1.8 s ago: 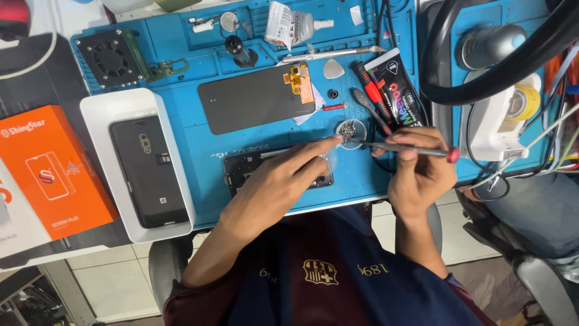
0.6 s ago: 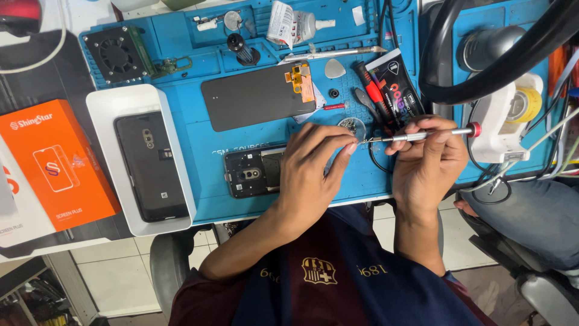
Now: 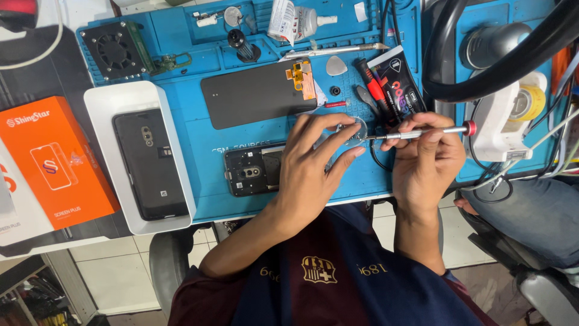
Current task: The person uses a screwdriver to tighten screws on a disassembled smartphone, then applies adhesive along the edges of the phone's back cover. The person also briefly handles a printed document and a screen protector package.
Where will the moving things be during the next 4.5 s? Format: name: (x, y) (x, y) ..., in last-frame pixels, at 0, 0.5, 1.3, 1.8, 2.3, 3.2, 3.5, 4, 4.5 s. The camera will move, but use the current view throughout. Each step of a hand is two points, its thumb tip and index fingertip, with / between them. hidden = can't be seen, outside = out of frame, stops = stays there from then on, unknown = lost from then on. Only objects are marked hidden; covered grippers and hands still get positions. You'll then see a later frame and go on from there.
silver screwdriver with red cap: (422, 133) (421, 133) (422, 131) (424, 130) (422, 137) (452, 146) (448, 150) (454, 150) (413, 218)
left hand: (361, 150)/(357, 124) (355, 143)/(354, 133) (349, 139)/(352, 130) (348, 136)/(352, 131) (365, 147)/(366, 138) (356, 136)/(355, 129) (361, 142)/(359, 136) (365, 143)/(363, 134) (335, 209)/(331, 203)
right hand: (436, 131)/(416, 122) (436, 132)/(419, 116) (440, 129)/(421, 114) (441, 129)/(422, 114) (429, 138)/(415, 120) (468, 150)/(454, 131) (463, 154)/(449, 134) (476, 154)/(459, 135) (426, 234)/(415, 203)

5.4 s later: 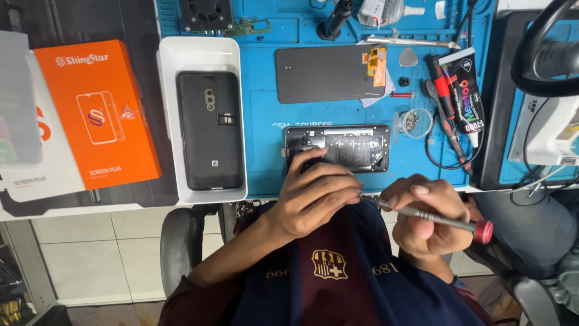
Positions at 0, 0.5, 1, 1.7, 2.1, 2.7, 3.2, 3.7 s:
silver screwdriver with red cap: (431, 216) (447, 175) (419, 153) (407, 155) (408, 152) (401, 146) (405, 149) (402, 155)
left hand: (361, 200)/(358, 193) (341, 187)/(324, 134) (322, 177)/(293, 117) (317, 177)/(290, 114) (315, 177)/(293, 113) (287, 171)/(297, 117) (282, 165)/(304, 117) (299, 181)/(308, 126)
right hand: (421, 229)/(420, 186) (417, 165)/(515, 161) (394, 152)/(447, 145) (416, 151)/(432, 145) (396, 161)/(422, 146) (394, 145)/(413, 141) (409, 144)/(424, 138) (410, 149)/(413, 148)

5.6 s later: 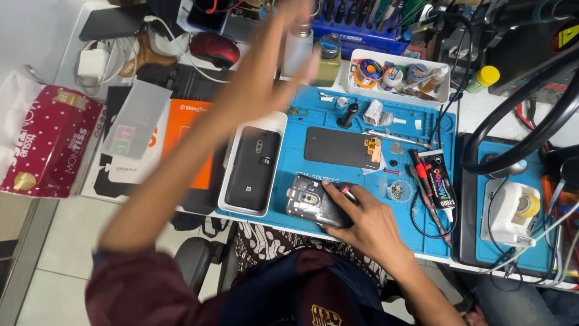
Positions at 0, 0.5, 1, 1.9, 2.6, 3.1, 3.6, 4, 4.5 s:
opened black smartphone with new screen: (320, 202) (326, 210) (324, 205) (325, 213) (330, 214) (332, 218) (329, 218) (336, 225) (398, 216)
printed paper service form: hidden hidden hidden (328, 79) (340, 124) (342, 133) (332, 130) (309, 127) (310, 143)
left hand: (308, 106)/(294, 51) outside unknown
right hand: (327, 231)/(327, 184) (331, 237)/(332, 189) (329, 233)/(330, 184) (335, 242)/(337, 189) (338, 238)/(342, 198) (337, 239)/(345, 204) (328, 240)/(330, 200) (337, 252)/(334, 208) (427, 231)/(395, 178)

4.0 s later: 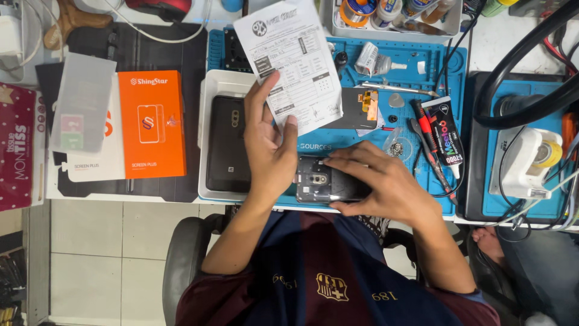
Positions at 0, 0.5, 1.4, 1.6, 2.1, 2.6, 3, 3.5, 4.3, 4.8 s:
opened black smartphone with new screen: (335, 180) (406, 169) (396, 149) (395, 150) (395, 152) (394, 148) (405, 140) (406, 146) (385, 161) (378, 166)
printed paper service form: (291, 65) (292, 87) (297, 83) stops
left hand: (296, 120)/(280, 77) (320, 141)/(290, 101) (388, 207)/(363, 127) (385, 204)/(362, 126) (385, 206)/(363, 126) (390, 206)/(364, 121) (383, 179)/(371, 117) (385, 185)/(378, 127) (383, 188)/(349, 105) (367, 175)/(358, 109)
right hand: (337, 208)/(331, 162) (443, 187)/(404, 120) (426, 162)/(395, 126) (417, 166)/(395, 129) (411, 169)/(398, 126) (414, 174)/(393, 134) (439, 149)/(407, 128) (434, 146)/(400, 127) (405, 155)/(370, 148) (399, 159)/(365, 151)

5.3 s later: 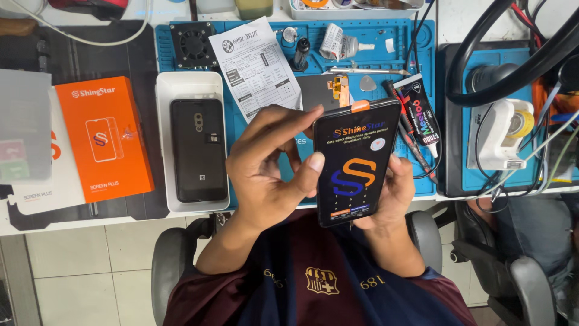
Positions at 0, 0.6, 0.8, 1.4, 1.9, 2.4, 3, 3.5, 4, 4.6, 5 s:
opened black smartphone with new screen: (355, 163) (345, 156) (342, 156) (340, 156) (346, 162) (345, 171) (340, 174) (336, 177) stops
left hand: (322, 154)/(314, 111) (311, 139)/(305, 100) (308, 137)/(302, 97) (306, 139)/(302, 101) (311, 180)/(311, 103) (307, 190)/(311, 109) (308, 189)/(312, 118) (305, 189)/(312, 121) (302, 185)/(309, 127) stops
right hand: (396, 155)/(358, 140) (388, 153)/(345, 138) (387, 156)/(345, 141) (382, 156)/(338, 140) (383, 148)/(337, 142) (390, 159)/(360, 143) (386, 165)/(357, 149) (384, 164)/(343, 148) (384, 167)/(334, 145) stops

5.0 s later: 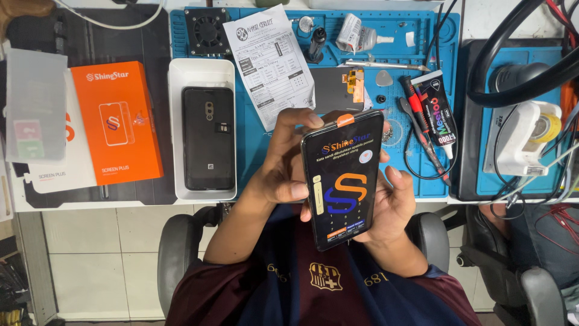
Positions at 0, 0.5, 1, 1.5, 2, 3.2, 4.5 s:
opened black smartphone with new screen: (343, 178) (345, 179) (345, 179) (340, 181) (338, 181) (325, 173) (298, 170)
left hand: (309, 183)/(319, 123) (313, 193)/(323, 119) (313, 192)/(325, 118) (305, 185)/(319, 123) (301, 181)/(314, 123) (269, 153)/(281, 106) (277, 190)/(275, 137)
right hand: (396, 168)/(343, 144) (395, 165)/(364, 149) (395, 167)/(361, 149) (389, 165)/(346, 142) (384, 163)/(342, 146) (372, 177)/(322, 162) (303, 193)/(295, 159)

